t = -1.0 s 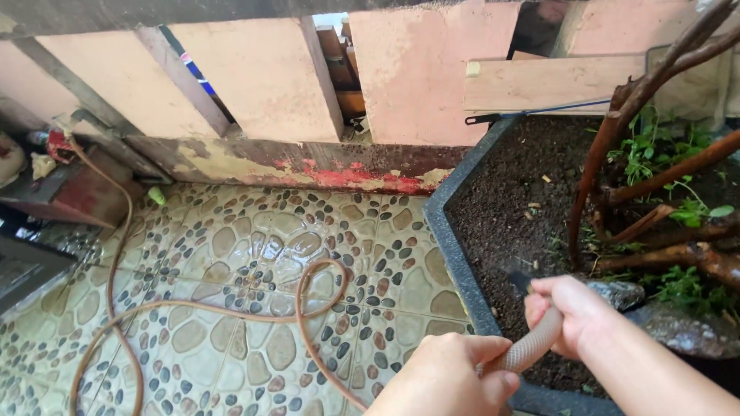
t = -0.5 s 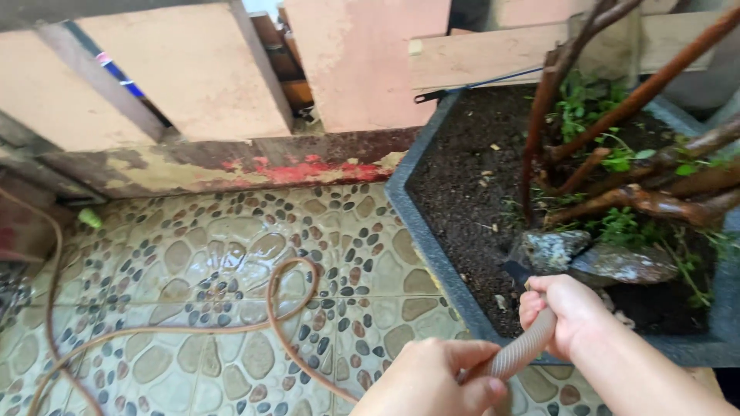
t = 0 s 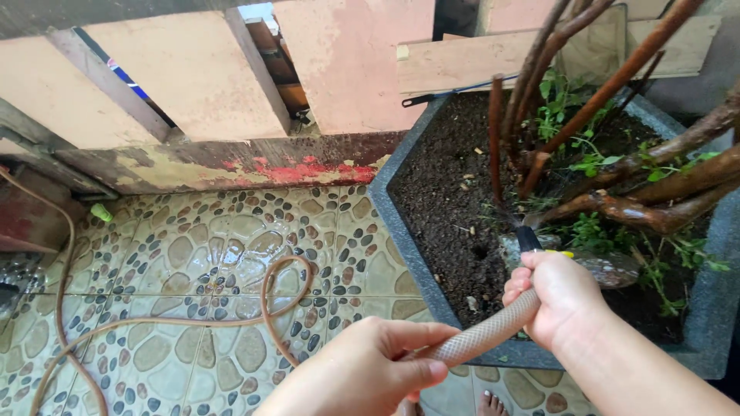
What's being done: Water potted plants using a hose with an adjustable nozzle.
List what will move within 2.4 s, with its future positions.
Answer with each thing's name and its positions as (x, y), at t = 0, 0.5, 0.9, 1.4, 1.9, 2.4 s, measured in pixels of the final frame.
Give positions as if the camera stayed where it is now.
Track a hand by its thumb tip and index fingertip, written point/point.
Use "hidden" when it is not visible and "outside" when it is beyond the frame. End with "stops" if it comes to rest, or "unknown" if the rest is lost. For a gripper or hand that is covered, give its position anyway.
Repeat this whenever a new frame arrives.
beige garden hose with black nozzle: (512, 317) (563, 317) (586, 318) (599, 304) (572, 272) (566, 281)
left hand: (449, 374)/(463, 355) (529, 394)/(533, 359) (547, 397)/(546, 366) (576, 389)/(570, 355) (574, 352)/(559, 325) (562, 349)/(547, 332)
right hand: (523, 255)/(531, 264) (530, 240)/(542, 249) (547, 247)/(559, 259) (554, 237)/(565, 247) (533, 204)/(535, 215) (531, 222)/(545, 232)

